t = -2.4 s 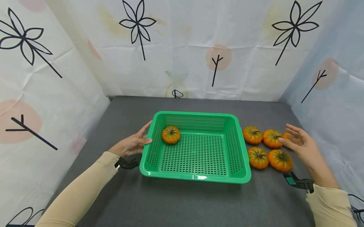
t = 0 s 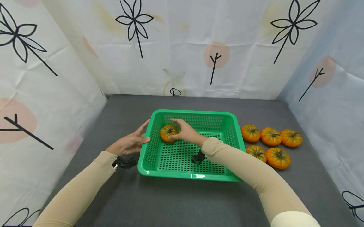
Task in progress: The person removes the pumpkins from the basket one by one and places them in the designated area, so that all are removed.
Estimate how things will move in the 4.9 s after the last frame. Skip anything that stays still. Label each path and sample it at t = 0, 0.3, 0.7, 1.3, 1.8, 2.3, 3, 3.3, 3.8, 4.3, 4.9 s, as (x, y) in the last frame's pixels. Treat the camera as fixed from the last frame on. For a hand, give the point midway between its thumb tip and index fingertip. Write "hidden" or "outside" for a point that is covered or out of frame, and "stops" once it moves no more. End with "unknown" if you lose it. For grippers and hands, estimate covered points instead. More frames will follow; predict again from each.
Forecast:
small orange pumpkin: (169, 134) (168, 133) (168, 134) (169, 134) (169, 133) (176, 131) (192, 128) (201, 127) (221, 124) (245, 125) (275, 135)
right hand: (168, 128) (166, 130) (166, 133) (166, 134) (166, 134) (172, 131) (187, 128) (197, 127) (217, 123) (241, 122) (271, 130)

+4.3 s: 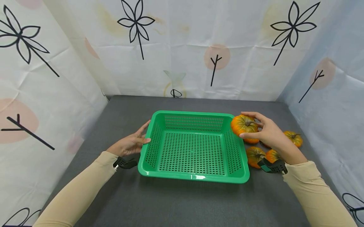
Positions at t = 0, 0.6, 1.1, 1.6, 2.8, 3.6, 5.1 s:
small orange pumpkin: (245, 126) (274, 136) (292, 145) (304, 152) (300, 159) (300, 160) hidden
right hand: (241, 124) (271, 131) (289, 140) (305, 144) (302, 153) (302, 152) unknown

